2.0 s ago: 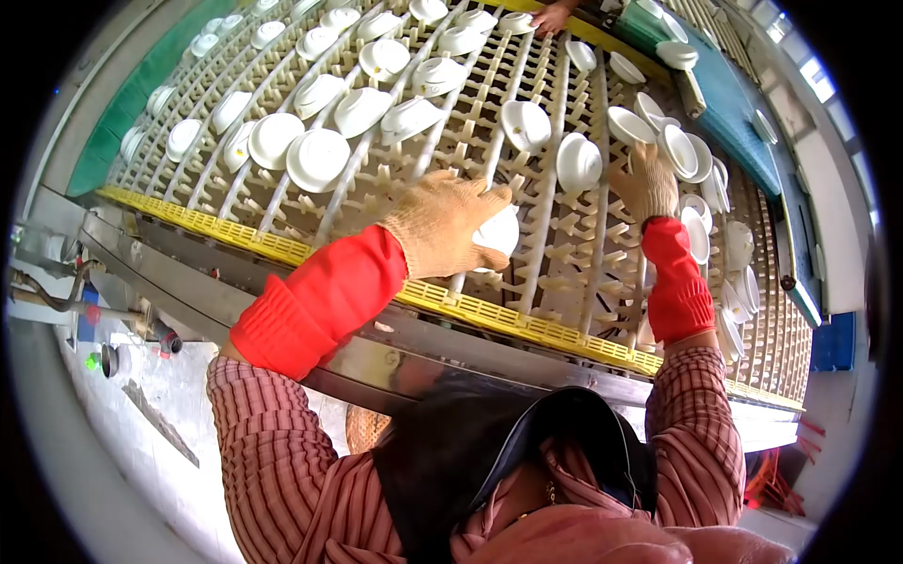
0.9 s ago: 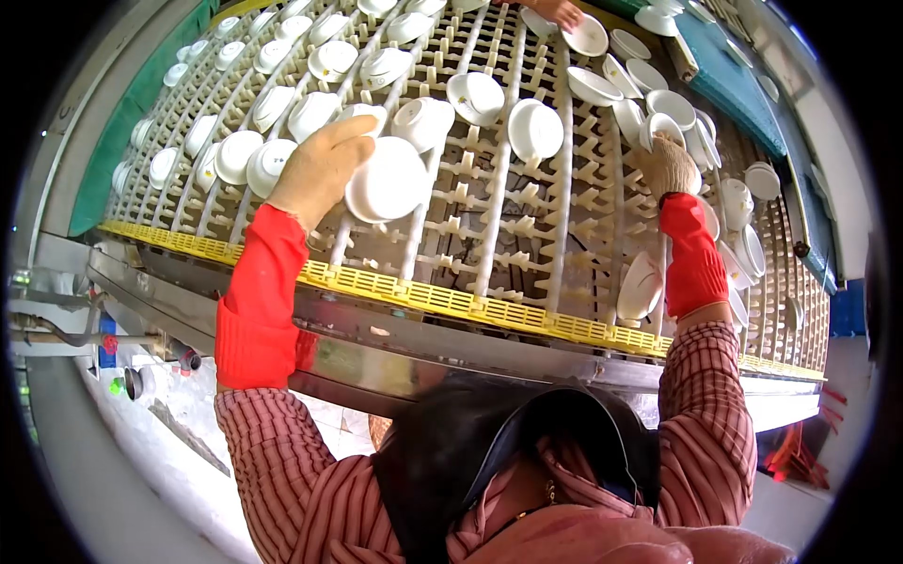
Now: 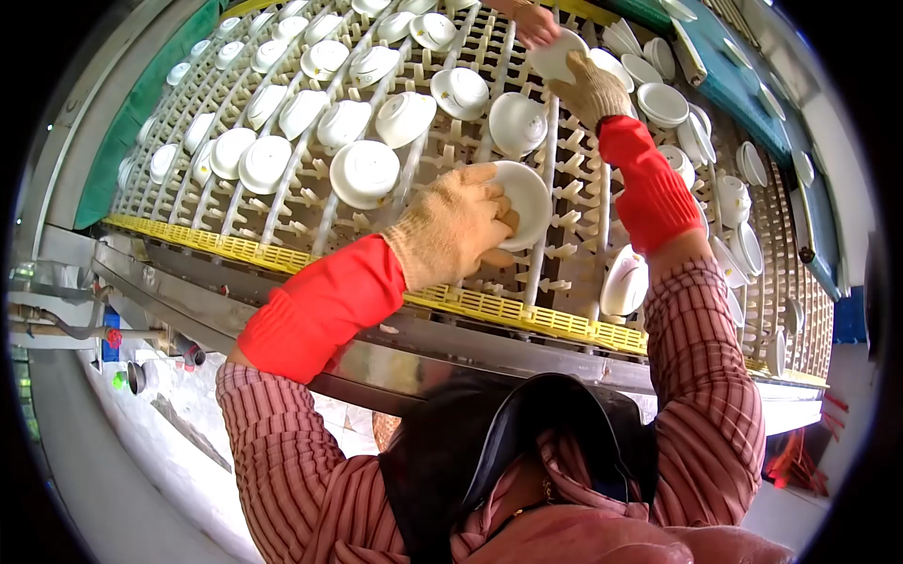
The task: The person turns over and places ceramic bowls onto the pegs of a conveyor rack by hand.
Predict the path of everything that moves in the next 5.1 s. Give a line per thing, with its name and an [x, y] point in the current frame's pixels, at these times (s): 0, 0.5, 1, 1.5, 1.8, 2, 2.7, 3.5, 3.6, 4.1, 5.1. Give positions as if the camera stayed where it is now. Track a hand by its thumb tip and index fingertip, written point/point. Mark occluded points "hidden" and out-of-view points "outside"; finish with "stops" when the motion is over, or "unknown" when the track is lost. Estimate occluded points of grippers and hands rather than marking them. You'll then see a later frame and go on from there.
white ceramic bowl: [365, 173] [365, 173] [365, 173] [286, 188] stops
white ceramic bowl: [514, 206] [430, 238] [441, 233] [434, 234] [434, 234] [447, 228] [417, 225] stops
white ceramic bowl: hidden hidden hidden [729, 310] [720, 307] [720, 302] [548, 207] [534, 189] [516, 196] stops
white ceramic bowl: hidden hidden hidden hidden hidden hidden [735, 315] [721, 276] [702, 252] [659, 244] [652, 273]
white ceramic bowl: [624, 282] [624, 282] [624, 282] [624, 282] [624, 282] [624, 282] [624, 282] [624, 282] [624, 282] [597, 257] [557, 229]
white ceramic bowl: hidden hidden [672, 277] [672, 277] [672, 277] [672, 277] [672, 277] [672, 277] [672, 277] [672, 277] [630, 295]
white ceramic bowl: hidden hidden hidden [669, 173] [669, 173] [669, 173] [669, 173] [669, 173] [669, 173] [669, 173] [605, 81]
left hand: [500, 260]/[499, 232] [421, 168]/[431, 148] [463, 246]/[430, 233] [255, 160]/[250, 150] [388, 178]/[387, 168] [473, 255]/[454, 228] [408, 177]/[378, 188] [607, 223]/[584, 185] [633, 257]/[615, 216] [632, 220]/[620, 206] [636, 266]/[633, 257]
right hand: [553, 81]/[565, 65] [620, 157]/[629, 136] [661, 193]/[666, 173] [590, 169]/[586, 144] [714, 257]/[720, 246] [715, 262]/[716, 260] [607, 216]/[601, 199] [714, 250]/[710, 236] [697, 237]/[697, 212] [665, 224]/[662, 201] [658, 102]/[656, 86]

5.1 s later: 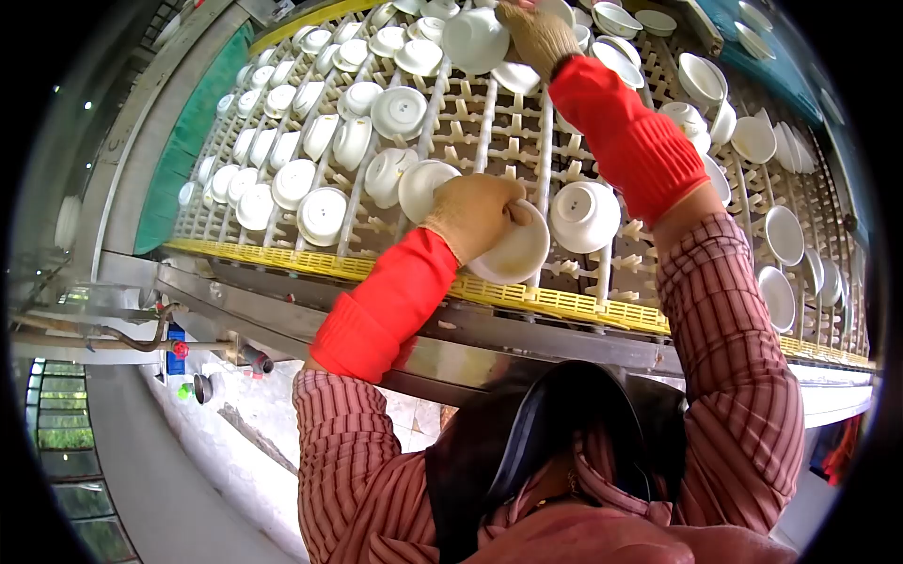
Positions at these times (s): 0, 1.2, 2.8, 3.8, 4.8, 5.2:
white ceramic bowl: [584, 216] [584, 216] [491, 192] [439, 197] stops
white ceramic bowl: [511, 243] [502, 147] hidden hidden hidden hidden
white ceramic bowl: [476, 39] [484, 75] [484, 75] hidden hidden hidden
white ceramic bowl: hidden [642, 199] [586, 216] [604, 224] [608, 219] hidden
white ceramic bowl: hidden hidden hidden [629, 95] [664, 215] [573, 215]
left hand: [515, 210]/[516, 202] [648, 282]/[661, 188] [526, 157]/[502, 144] [630, 179]/[606, 147] [694, 204]/[682, 186] [541, 117]/[512, 123]
right hand: [518, 35]/[512, 20] [623, 185]/[608, 145] [608, 92]/[615, 62] [634, 125]/[649, 122] [720, 158]/[727, 132] [740, 152]/[738, 152]

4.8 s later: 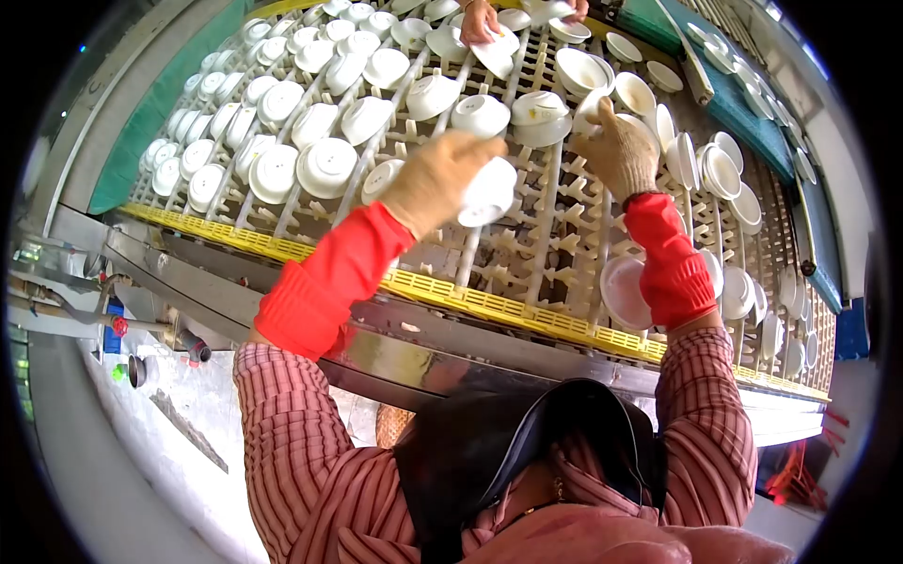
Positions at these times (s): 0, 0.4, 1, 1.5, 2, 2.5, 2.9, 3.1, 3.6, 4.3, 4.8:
white ceramic bowl: [483, 190] [392, 192] hidden hidden hidden hidden hidden hidden hidden hidden hidden
white ceramic bowl: [628, 289] [628, 289] [628, 289] [628, 289] [628, 289] [628, 289] [628, 289] [628, 289] [594, 270] [554, 247] [561, 253]
stained white ceramic bowl: [540, 113] [540, 113] [540, 113] [544, 114] [525, 89] [498, 120] [498, 120] [498, 120] [498, 120] [498, 120] hidden
white ceramic bowl: hidden [649, 224] [656, 220] [662, 217] [668, 220] [586, 173] stops
white ceramic bowl: hidden hidden [463, 190] [463, 190] [463, 190] [536, 219] [530, 192] stops
white ceramic bowl: hidden hidden hidden hidden hidden hidden [687, 173] [686, 197] [640, 212] stops
left hand: [494, 167]/[491, 153] [355, 99]/[342, 108] [486, 131]/[461, 97] [579, 124]/[554, 99] [526, 84]/[542, 63] [533, 244]/[542, 189] [508, 211]/[509, 176] [595, 260]/[609, 224] [622, 262]/[617, 257] [633, 269]/[645, 239] [709, 327]/[729, 301]
right hand: [577, 137]/[595, 113] [614, 135]/[619, 140] [609, 200]/[613, 166] [650, 241]/[656, 232] [691, 208]/[683, 197] [677, 167]/[692, 148] [683, 165]/[682, 169] [701, 181]/[685, 180] [671, 202]/[682, 171] [683, 177]/[690, 163] [728, 200]/[720, 208]

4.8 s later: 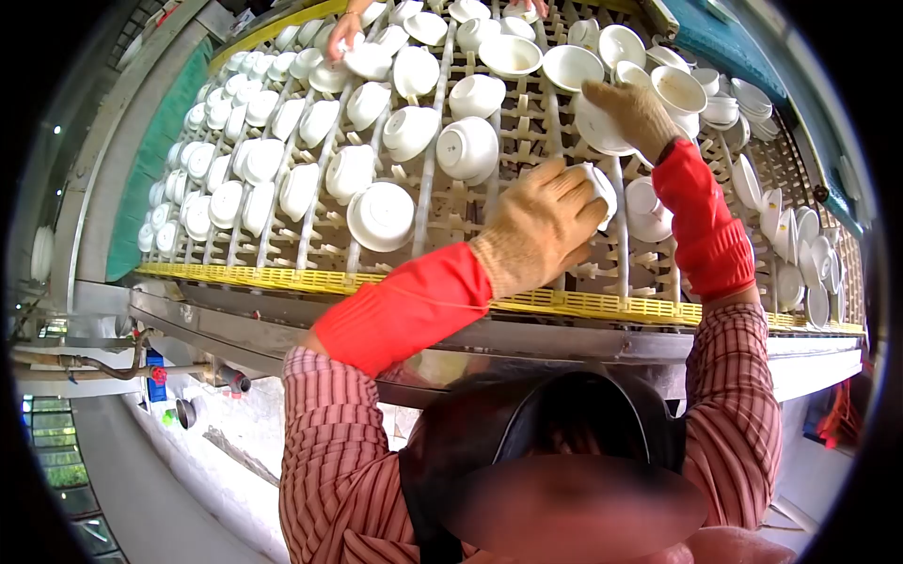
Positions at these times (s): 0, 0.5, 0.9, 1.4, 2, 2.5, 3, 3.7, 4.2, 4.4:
white ceramic bowl: [595, 195] [613, 202] [559, 140] [544, 157] [557, 167] [560, 162] hidden hidden hidden hidden
white ceramic bowl: [604, 124] [603, 125] [628, 132] [672, 143] [603, 191] [603, 191] [603, 191] [603, 191] [603, 191] hidden
white ceramic bowl: hidden hidden hidden hidden [652, 96] [630, 84] [554, 189] [482, 151] hidden hidden
stained white ceramic bowl: hidden hidden hidden [688, 96] [688, 96] [688, 96] [688, 96] [686, 91] [642, 169] [547, 231]
left hand: [585, 251]/[604, 208] [605, 207]/[609, 197] [571, 141]/[569, 111] [585, 215]/[571, 179] [580, 218]/[564, 175] [610, 231]/[596, 195] [652, 303]/[641, 287] [534, 168]/[496, 155] [466, 132]/[450, 134] [498, 125]/[476, 130]
right hand: [583, 85]/[596, 102] [586, 147]/[595, 126] [627, 118]/[628, 115] [664, 162]/[670, 142] [655, 119]/[656, 107] [620, 95]/[627, 92] [577, 164]/[559, 136] [668, 116]/[684, 113] [663, 140]/[630, 143] [608, 208]/[589, 188]

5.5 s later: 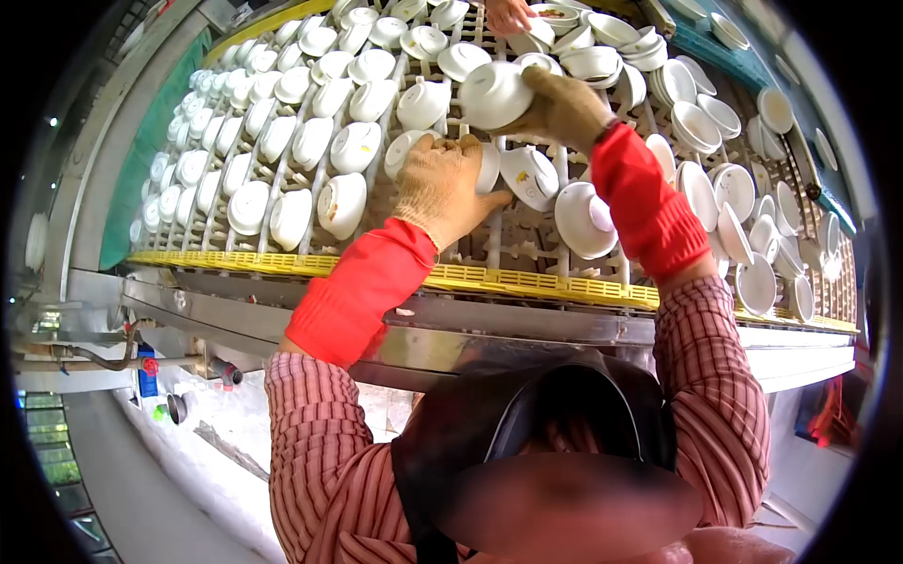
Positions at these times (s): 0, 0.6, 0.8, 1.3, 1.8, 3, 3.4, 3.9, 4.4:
white ceramic bowl: [495, 94] [555, 77] [560, 77] [547, 77] [441, 93] hidden hidden hidden hidden
white ceramic bowl: [586, 219] [586, 219] [586, 219] [586, 219] [586, 219] [589, 221] [586, 217] [581, 218] [599, 197]
white ceramic bowl: hidden [644, 160] [643, 153] [641, 146] [637, 148] [539, 121] stops
white ceramic bowl: hidden hidden hidden hidden hidden hidden hidden [710, 148] [691, 133]
left hand: [500, 197]/[473, 153] [538, 153]/[533, 122] [585, 112]/[557, 81] [546, 86]/[546, 61] [416, 88]/[432, 50] [604, 262]/[595, 222] [607, 256]/[609, 199] [628, 204]/[578, 161] [644, 171]/[632, 155]
right hand: [532, 79]/[521, 88] [636, 170]/[664, 133] [636, 174]/[664, 132] [636, 164]/[638, 146] [637, 160]/[635, 143] [687, 183]/[684, 168] [653, 160]/[655, 143] [684, 178]/[686, 164] [683, 149]/[693, 125]

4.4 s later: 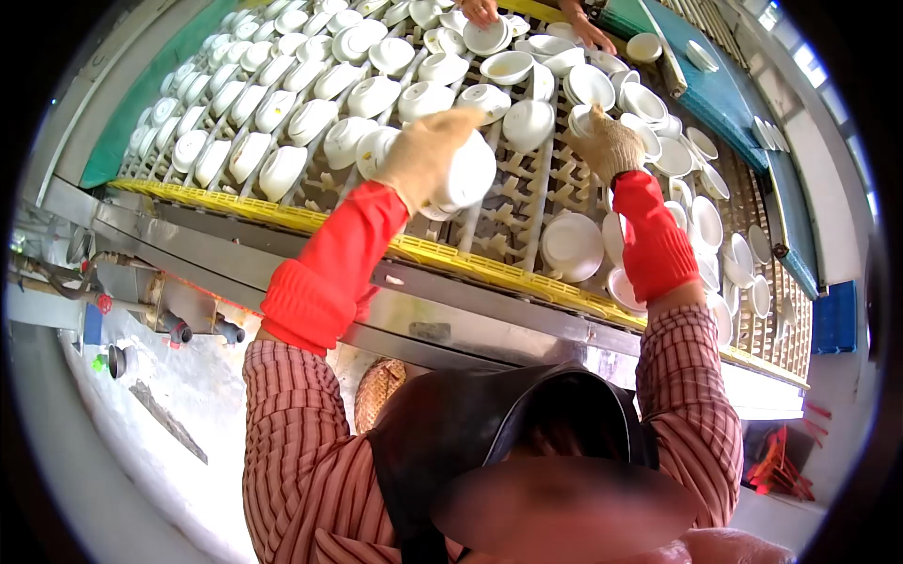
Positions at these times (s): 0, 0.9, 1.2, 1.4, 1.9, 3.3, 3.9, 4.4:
white ceramic bowl: [460, 169] [463, 140] [459, 139] [459, 139] [459, 139] hidden hidden hidden
white ceramic bowl: [586, 123] [519, 197] [519, 197] [519, 197] [519, 197] hidden hidden hidden
white ceramic bowl: hidden [625, 246] [625, 246] [625, 246] [634, 251] [660, 260] [594, 210] [594, 202]
white ceramic bowl: hidden [635, 290] [635, 290] [635, 290] [635, 290] [635, 290] [635, 290] [625, 272]
white ceramic bowl: hidden hidden hidden hidden hidden [699, 287] [694, 287] [691, 230]
left hand: [476, 129]/[480, 122] [486, 123]/[473, 105] [588, 261]/[596, 239] [599, 284]/[599, 261] [622, 279]/[611, 263] [670, 267]/[673, 240] [610, 185]/[589, 171] [624, 304]/[614, 282]
right hand: [573, 137]/[594, 118] [575, 133]/[574, 116] [571, 163]/[586, 144] [584, 134]/[588, 131] [595, 172]/[597, 151] [712, 269]/[724, 247] [683, 281]/[684, 283] [702, 235]/[708, 219]

